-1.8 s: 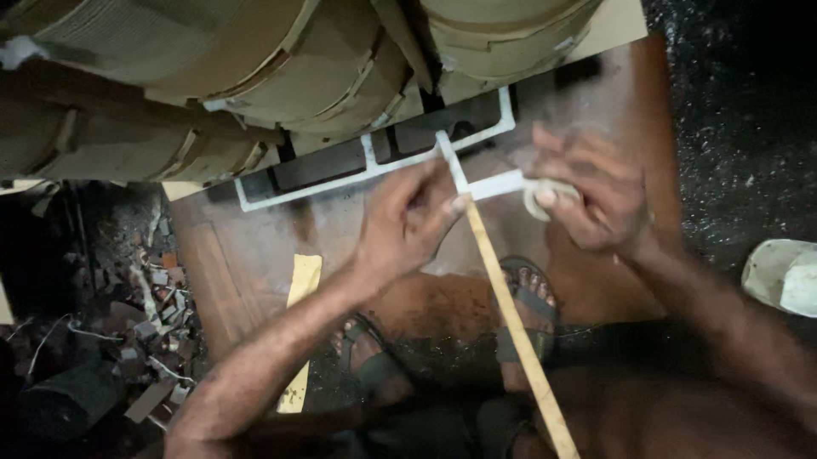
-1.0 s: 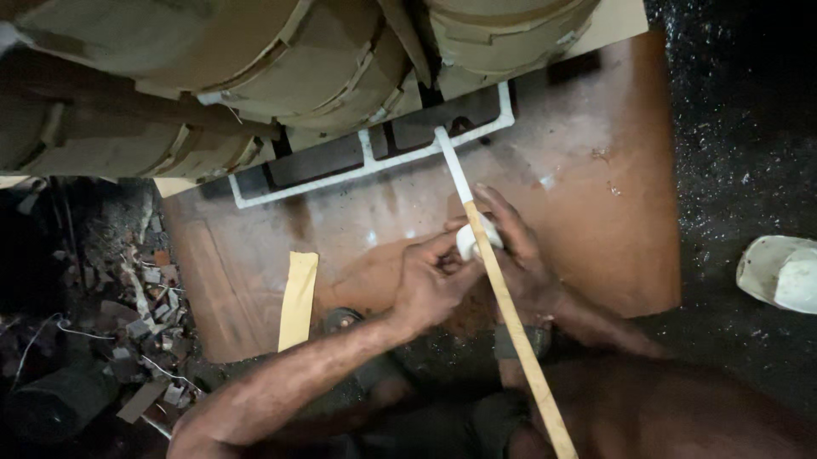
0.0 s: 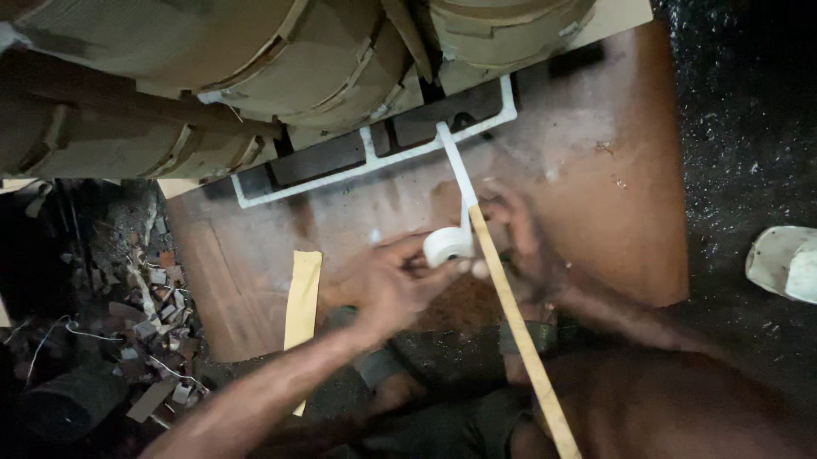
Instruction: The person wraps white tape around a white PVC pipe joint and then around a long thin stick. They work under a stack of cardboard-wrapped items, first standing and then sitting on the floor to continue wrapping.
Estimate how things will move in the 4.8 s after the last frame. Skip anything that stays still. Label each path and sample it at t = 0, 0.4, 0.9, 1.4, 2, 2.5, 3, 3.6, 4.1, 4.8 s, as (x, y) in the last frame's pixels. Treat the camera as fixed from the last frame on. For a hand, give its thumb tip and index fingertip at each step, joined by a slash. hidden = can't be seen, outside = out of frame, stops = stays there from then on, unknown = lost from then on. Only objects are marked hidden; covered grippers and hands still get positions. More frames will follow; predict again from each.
white tape roll: (448, 247) (552, 233) (433, 223) (493, 257) (539, 190) (570, 224) (537, 215) (529, 249) (462, 189) (474, 263)
left hand: (455, 267)/(453, 243) (480, 274)/(488, 256) (442, 247)/(427, 178) (503, 283)/(501, 270) (495, 266)/(499, 191) (537, 229)/(498, 214) (487, 191)/(477, 156) (478, 344)/(447, 296) (458, 219)/(454, 128) (488, 283)/(478, 253)
right hand: (473, 257)/(495, 186) (536, 230)/(521, 203) (482, 212)/(460, 161) (493, 277)/(492, 216) (548, 198)/(539, 170) (564, 238)/(555, 204) (527, 217)/(509, 189) (520, 255)/(499, 228) (467, 199)/(451, 161) (484, 267)/(484, 207)

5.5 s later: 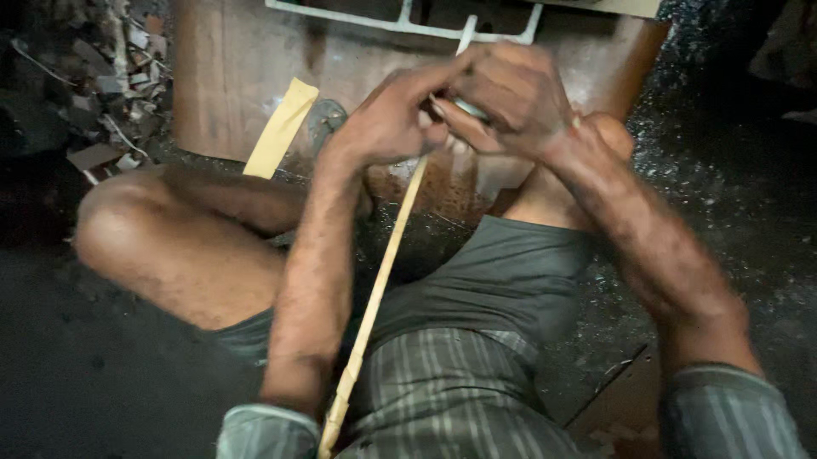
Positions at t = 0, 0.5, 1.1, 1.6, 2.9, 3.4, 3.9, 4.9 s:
white tape roll: (467, 110) (416, 152) (465, 122) (409, 156) (444, 179) (432, 131) (422, 184) (374, 167)
left hand: (444, 143)/(462, 55) (419, 164)/(422, 145) (435, 163)/(448, 69) (415, 166)/(417, 144) (445, 197)/(450, 178) (422, 164)/(440, 77) (417, 197)/(426, 181) (371, 194)/(374, 164)
right hand: (447, 109)/(458, 91) (459, 149)/(473, 107) (445, 128)/(459, 101) (462, 143)/(488, 92) (438, 183)/(457, 130) (415, 142)/(423, 107) (432, 178)/(458, 115) (434, 160)/(453, 113)

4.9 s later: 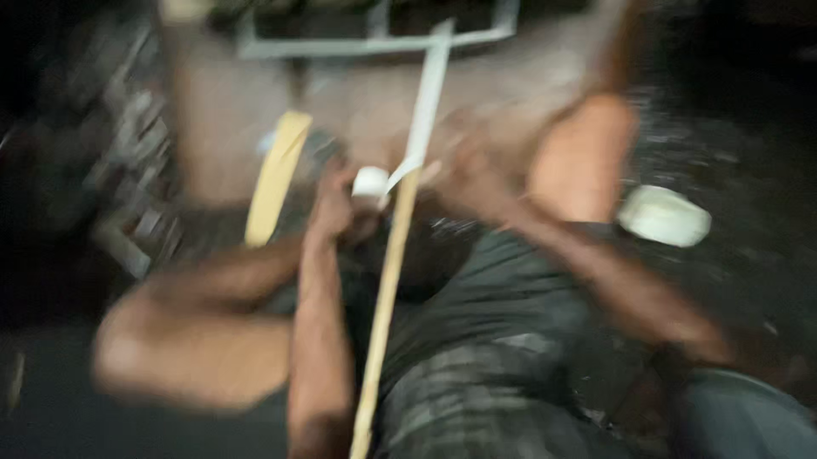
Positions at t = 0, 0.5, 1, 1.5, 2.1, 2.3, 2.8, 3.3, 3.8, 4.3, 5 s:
white tape roll: (370, 184) (408, 194) (474, 195) (353, 152) (437, 215) (445, 201) (365, 201) (460, 214) (347, 190) (429, 229) (370, 236)
left hand: (372, 210)/(370, 180) (423, 176)/(431, 153) (428, 192)/(410, 127) (354, 171)/(347, 144) (426, 242)/(433, 218) (387, 204)/(378, 122) (373, 218)/(375, 194) (384, 209)/(389, 164) (359, 211)/(353, 182) (421, 256)/(428, 228) (374, 253)/(372, 227)
right hand: (423, 168)/(435, 119) (398, 201)/(397, 153) (462, 207)/(458, 180) (346, 166)/(341, 93) (430, 215)/(426, 186) (430, 203)/(428, 165) (419, 179)/(433, 118) (441, 215)/(439, 189) (419, 162)/(427, 121) (429, 232)/(421, 204) (419, 209)/(430, 154)

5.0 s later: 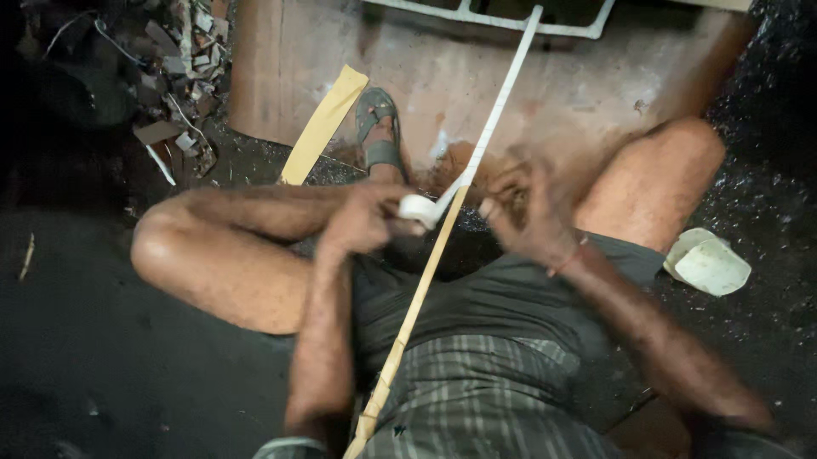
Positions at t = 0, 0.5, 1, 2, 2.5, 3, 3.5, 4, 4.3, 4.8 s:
white tape roll: (419, 212) (538, 237) (402, 182) (536, 257) (402, 191) (492, 249) (432, 192) (472, 245) (520, 265) (426, 202)
left hand: (419, 230)/(423, 203) (449, 225)/(457, 164) (421, 172)/(408, 169) (458, 265)/(458, 236) (409, 213)/(405, 182) (478, 282)/(482, 257) (430, 212)/(430, 157) (478, 270)/(483, 253) (437, 222)/(441, 193) (427, 224)/(432, 177)
right hand: (485, 195)/(514, 141) (515, 234)/(521, 205) (395, 163)/(402, 145) (508, 256)/(515, 223) (483, 159)/(500, 100) (489, 251)/(488, 224) (428, 204)/(447, 147) (469, 258)/(477, 212) (508, 262)/(502, 233) (465, 220)/(477, 163)

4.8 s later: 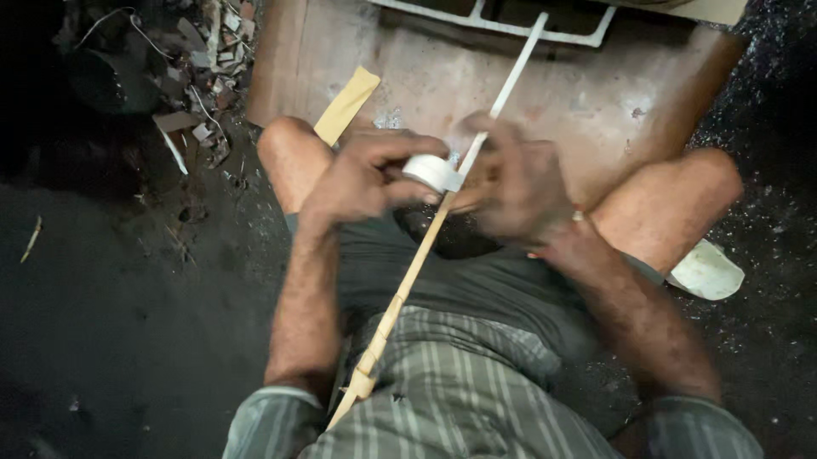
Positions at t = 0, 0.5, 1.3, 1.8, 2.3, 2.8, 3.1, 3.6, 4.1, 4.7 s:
white tape roll: (428, 175) (455, 234) (385, 203) (465, 253) (383, 188) (451, 256) (461, 254) (398, 240) (464, 284) (397, 252)
left hand: (427, 196)/(434, 151) (457, 261)/(460, 253) (391, 222)/(398, 193) (437, 257)/(452, 237) (384, 211)/(387, 168) (439, 282)/(447, 271) (397, 264)/(423, 192) (396, 259)/(404, 235) (388, 254)/(401, 188) (394, 270)/(406, 242)
right hand: (463, 190)/(476, 133) (454, 241)/(464, 201) (473, 207)/(495, 174) (457, 249)/(458, 224) (429, 218)/(459, 171) (445, 263)/(446, 229) (438, 253)/(454, 239) (440, 239)/(461, 192) (451, 283)/(458, 263) (431, 257)/(455, 207)

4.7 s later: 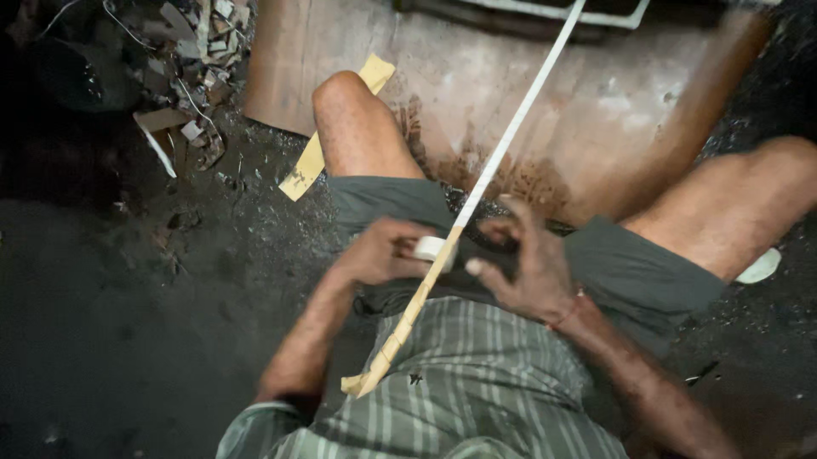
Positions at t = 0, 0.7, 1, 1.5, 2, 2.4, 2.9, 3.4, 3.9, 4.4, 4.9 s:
white tape roll: (434, 251) (455, 235) (400, 245) (512, 303) (375, 234) (469, 291) (418, 245) (459, 288) (447, 273) (445, 293) (468, 335)
left hand: (433, 271)/(443, 239) (455, 241)/(473, 180) (404, 265)/(410, 235) (439, 248)/(444, 210) (380, 256)/(380, 224) (457, 312)/(464, 291) (421, 266)/(433, 219) (456, 314)/(450, 301) (440, 304)/(465, 242) (433, 315)/(441, 294) (411, 364)/(444, 252)
right hand: (480, 255)/(508, 200) (428, 246)/(460, 209) (494, 239)/(517, 188) (499, 300)/(502, 266) (477, 234)/(498, 204) (463, 299)/(459, 250) (427, 285)/(465, 242) (444, 301)/(445, 250) (411, 292)/(454, 251) (444, 310)/(451, 261) (469, 336)/(461, 303)

